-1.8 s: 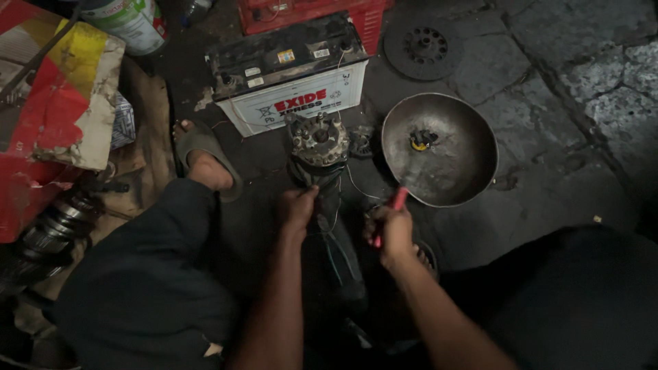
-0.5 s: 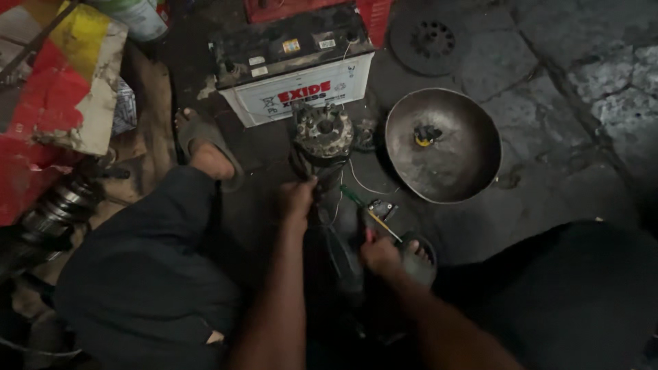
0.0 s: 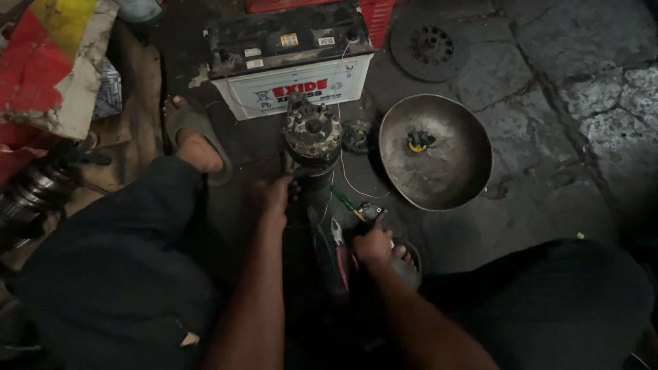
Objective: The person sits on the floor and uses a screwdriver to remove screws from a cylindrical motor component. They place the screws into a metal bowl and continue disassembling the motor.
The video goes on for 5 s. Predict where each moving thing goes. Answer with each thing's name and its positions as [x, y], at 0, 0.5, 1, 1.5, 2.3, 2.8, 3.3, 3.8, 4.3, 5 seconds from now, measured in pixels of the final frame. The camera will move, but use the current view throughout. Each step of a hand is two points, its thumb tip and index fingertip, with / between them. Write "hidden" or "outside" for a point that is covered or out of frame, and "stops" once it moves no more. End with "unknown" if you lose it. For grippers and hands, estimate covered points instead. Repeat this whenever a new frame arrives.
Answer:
green-handled screwdriver: [356, 212] [354, 210] [352, 212] [365, 165] [389, 116] [354, 115] [344, 103] [329, 127] [334, 124] [319, 126]
left hand: [291, 172]/[290, 183] [241, 93]/[182, 66] [197, 55]/[154, 25] [246, 100]/[233, 78] [383, 123]/[388, 91] [361, 118]/[350, 92] [342, 117]/[327, 68] [334, 129]/[343, 119] [344, 133]/[346, 117] [341, 131]/[337, 131]
right hand: [356, 236]/[371, 232] [363, 237]/[381, 229] [363, 235]/[376, 237] [374, 186]/[371, 191] [361, 156]/[360, 139] [352, 154]/[353, 145] [352, 101]/[318, 83] [314, 101]/[362, 104] [336, 101]/[368, 99] [318, 81]/[350, 93]

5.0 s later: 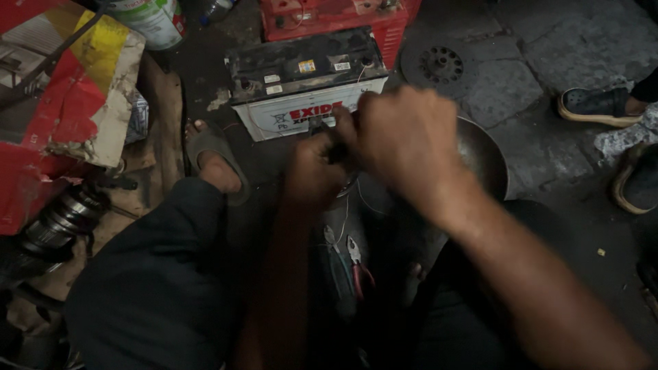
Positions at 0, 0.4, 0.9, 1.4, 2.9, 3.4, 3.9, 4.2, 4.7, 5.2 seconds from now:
green-handled screwdriver: [338, 152] [358, 141] [349, 148] [352, 144] [344, 143] [350, 132] [367, 128] [364, 141] [386, 148] [378, 85]
left hand: [359, 156]/[355, 155] [356, 153]/[368, 145] [360, 154]/[365, 143] [364, 160]/[364, 144] [356, 148]/[354, 124] [329, 152]/[309, 93] [299, 153]/[286, 129] [291, 127]/[275, 116] [332, 136]/[319, 126] [362, 109]/[366, 91]
right hand: [340, 113]/[371, 123] [385, 133]/[372, 112] [340, 122]/[375, 120] [356, 121]/[384, 124] [332, 132]/[353, 113] [341, 115]/[341, 84] [346, 117]/[372, 109] [367, 148]/[356, 116] [380, 148]/[397, 110] [373, 84]/[388, 45]

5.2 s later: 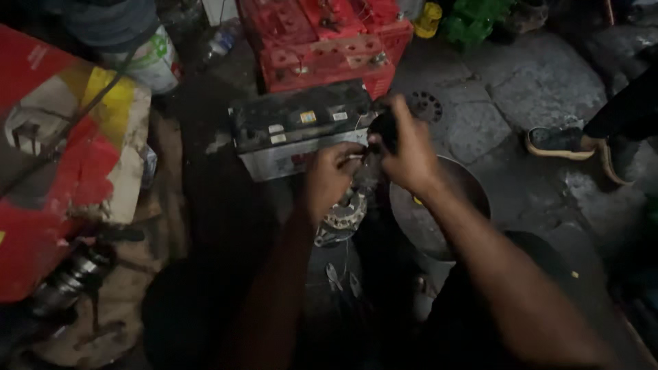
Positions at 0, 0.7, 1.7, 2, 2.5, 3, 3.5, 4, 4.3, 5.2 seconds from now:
green-handled screwdriver: [377, 140] [377, 148] [370, 147] [367, 140] [356, 142] [345, 145] [370, 147] [369, 147] [349, 150] [365, 152]
left hand: [363, 159]/[365, 143] [357, 168]/[366, 157] [361, 172]/[361, 160] [363, 152]/[358, 133] [375, 147]/[368, 135] [351, 146]/[351, 142] [377, 161]/[368, 124] [370, 162]/[368, 137] [367, 155]/[361, 133] [370, 166]/[370, 148]
right hand: [373, 140]/[386, 108] [372, 145]/[379, 115] [368, 144]/[367, 125] [361, 134]/[360, 107] [332, 105]/[348, 102] [335, 116]/[338, 117] [368, 131]/[382, 119] [375, 138]/[380, 120] [343, 130]/[380, 131] [366, 133]/[386, 115]

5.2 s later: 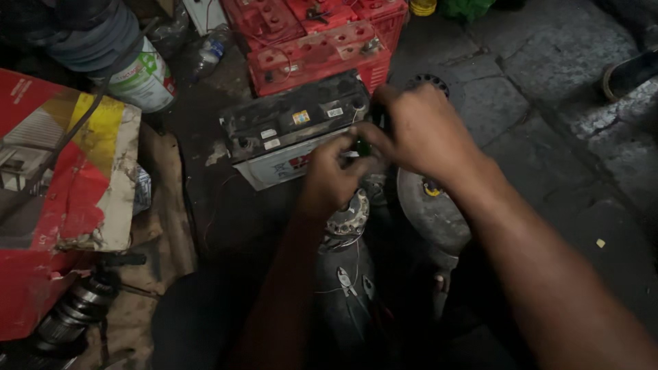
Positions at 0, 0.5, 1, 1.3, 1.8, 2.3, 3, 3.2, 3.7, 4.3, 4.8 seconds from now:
green-handled screwdriver: [361, 149] [357, 147] [354, 141] [345, 145] [354, 143] [358, 138] [348, 142] [340, 129] [307, 158] stops
left hand: [369, 163]/[368, 143] [365, 162]/[362, 138] [361, 158]/[356, 131] [353, 153]/[350, 136] [363, 164]/[355, 134] [359, 152]/[350, 122] [353, 152]/[354, 142] [341, 149]/[345, 129] [313, 171]/[310, 146] stops
right hand: [357, 129]/[378, 107] [342, 137]/[369, 114] [354, 129]/[359, 96] [339, 121]/[364, 114] [353, 134]/[369, 119] [360, 135]/[368, 108] [343, 123]/[373, 121] [335, 131]/[358, 116] [306, 149]/[296, 122] [306, 160]/[298, 139] [306, 155]/[295, 135]

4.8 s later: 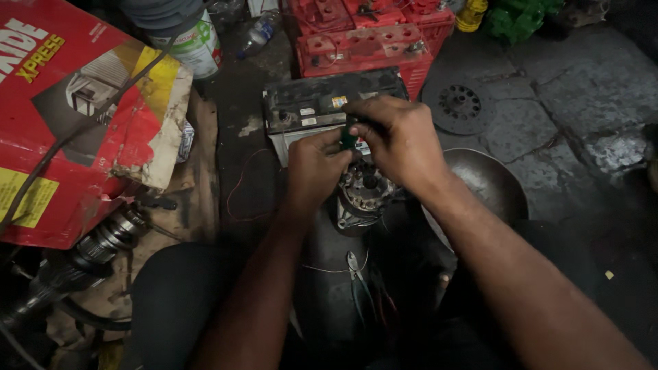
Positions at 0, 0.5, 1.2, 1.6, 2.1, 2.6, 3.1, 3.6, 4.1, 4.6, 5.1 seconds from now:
green-handled screwdriver: [349, 138] [344, 142] [356, 141] [352, 132] [350, 134] [356, 151] [359, 159] [378, 170] [418, 173] [424, 159] [409, 156]
cylindrical metal motor: [365, 192] [365, 192] [365, 192] [365, 192] [365, 192] [365, 192] [365, 192] [364, 199] [370, 193] [380, 193] [403, 199]
left hand: [350, 152]/[351, 128] [359, 155]/[342, 133] [366, 159]/[361, 130] [352, 155]/[354, 128] [348, 152]/[347, 113] [337, 208]/[326, 190] [375, 261]/[361, 239] [337, 216]/[320, 191] [377, 238]/[361, 241] [419, 240]/[404, 233] [404, 172]/[398, 162]
right hand: [353, 127]/[347, 107] [356, 135]/[340, 118] [357, 130]/[373, 108] [352, 131]/[365, 103] [355, 130]/[348, 98] [334, 121]/[366, 110] [334, 134]/[357, 115] [379, 186]/[384, 167] [425, 185]/[423, 152] [443, 186]/[426, 152] [421, 150]/[433, 102]

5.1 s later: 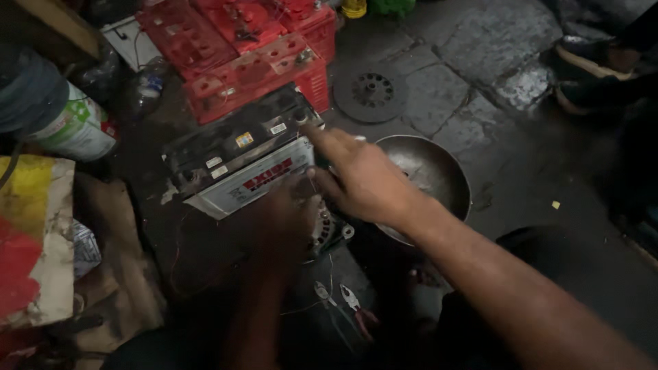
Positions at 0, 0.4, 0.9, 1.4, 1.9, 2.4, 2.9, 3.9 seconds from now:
green-handled screwdriver: [314, 183] [311, 171] [315, 168] [269, 177] [275, 185] [280, 192] [320, 175] [351, 179]
left hand: [320, 196]/[312, 186] [311, 192]/[313, 193] [322, 198]/[316, 192] [290, 200]/[283, 196] [270, 205]/[254, 185] [288, 200]/[282, 190] [343, 228]/[300, 188] [362, 238]/[323, 184]
right hand: [316, 178]/[307, 127] [291, 182]/[318, 159] [300, 178]/[330, 161] [286, 191]/[272, 157] [249, 190]/[221, 169] [290, 188]/[280, 159] [345, 174]/[336, 164] [369, 175]/[373, 162]

